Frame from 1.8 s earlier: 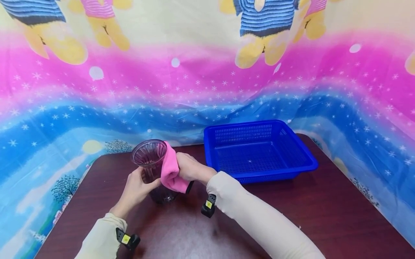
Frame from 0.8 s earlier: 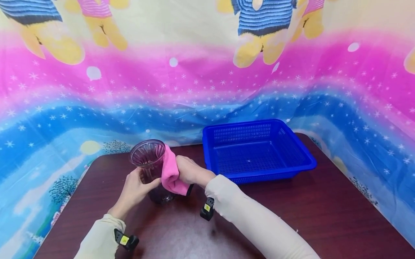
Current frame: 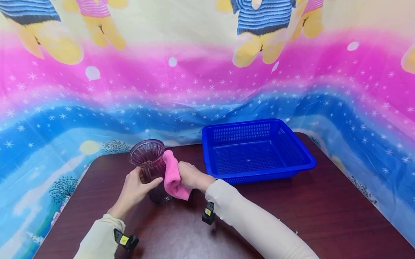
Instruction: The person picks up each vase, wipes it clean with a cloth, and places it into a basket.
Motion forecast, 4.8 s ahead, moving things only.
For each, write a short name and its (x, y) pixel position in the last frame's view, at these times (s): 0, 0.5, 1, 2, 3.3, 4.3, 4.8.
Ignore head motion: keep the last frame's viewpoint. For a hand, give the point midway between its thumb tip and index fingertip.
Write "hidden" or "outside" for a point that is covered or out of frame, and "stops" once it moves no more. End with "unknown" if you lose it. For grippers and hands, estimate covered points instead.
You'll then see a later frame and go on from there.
pink cloth: (173, 177) (175, 180) (177, 183) (179, 187) stops
right hand: (179, 182) (182, 184) (182, 188) (183, 192) (183, 191) (187, 187) (187, 189)

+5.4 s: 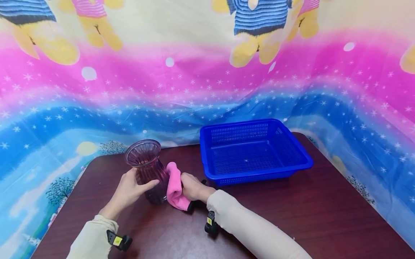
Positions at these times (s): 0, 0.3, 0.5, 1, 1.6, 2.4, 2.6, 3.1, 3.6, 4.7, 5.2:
pink cloth: (174, 187) (175, 188) (174, 187) (172, 185) (169, 181) (166, 176) stops
right hand: (184, 190) (184, 189) (184, 188) (182, 185) (178, 180) (174, 173) stops

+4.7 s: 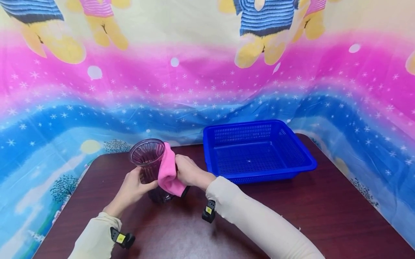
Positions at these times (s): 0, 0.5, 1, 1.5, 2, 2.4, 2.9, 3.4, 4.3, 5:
pink cloth: (169, 171) (170, 173) (171, 176) (173, 179) (175, 181) (176, 183) stops
right hand: (178, 170) (178, 171) (179, 174) (181, 178) (182, 182) (184, 184) (185, 189) (186, 190) (187, 189) (187, 185)

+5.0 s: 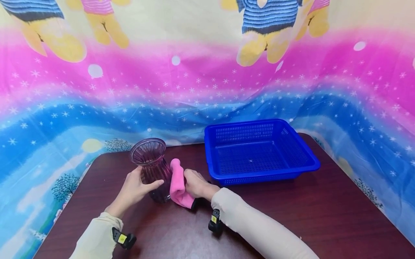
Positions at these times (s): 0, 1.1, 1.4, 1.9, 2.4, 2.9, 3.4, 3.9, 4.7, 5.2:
pink cloth: (178, 185) (172, 177) (170, 175) (169, 172) (168, 170) (169, 170) (169, 171) (170, 173) (174, 178) (176, 182)
right hand: (188, 185) (181, 175) (180, 172) (178, 169) (176, 168) (175, 169) (177, 170) (179, 173) (182, 178) (183, 184)

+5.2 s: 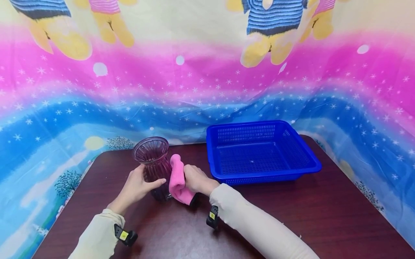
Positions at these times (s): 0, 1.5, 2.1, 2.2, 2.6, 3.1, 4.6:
right hand: (185, 183) (188, 189) (188, 189) (189, 188) (189, 187) (190, 185) (182, 174)

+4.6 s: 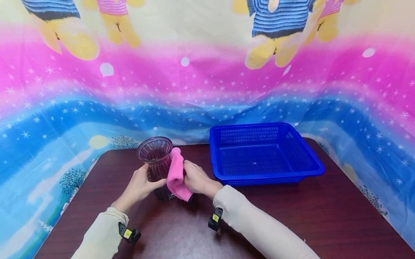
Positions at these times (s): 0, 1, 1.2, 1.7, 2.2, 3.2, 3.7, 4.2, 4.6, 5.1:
pink cloth: (176, 176) (173, 171) (174, 171) (175, 170) (177, 174) (182, 182) (184, 185) stops
right hand: (185, 174) (182, 167) (184, 167) (185, 167) (186, 171) (190, 181) (191, 185) stops

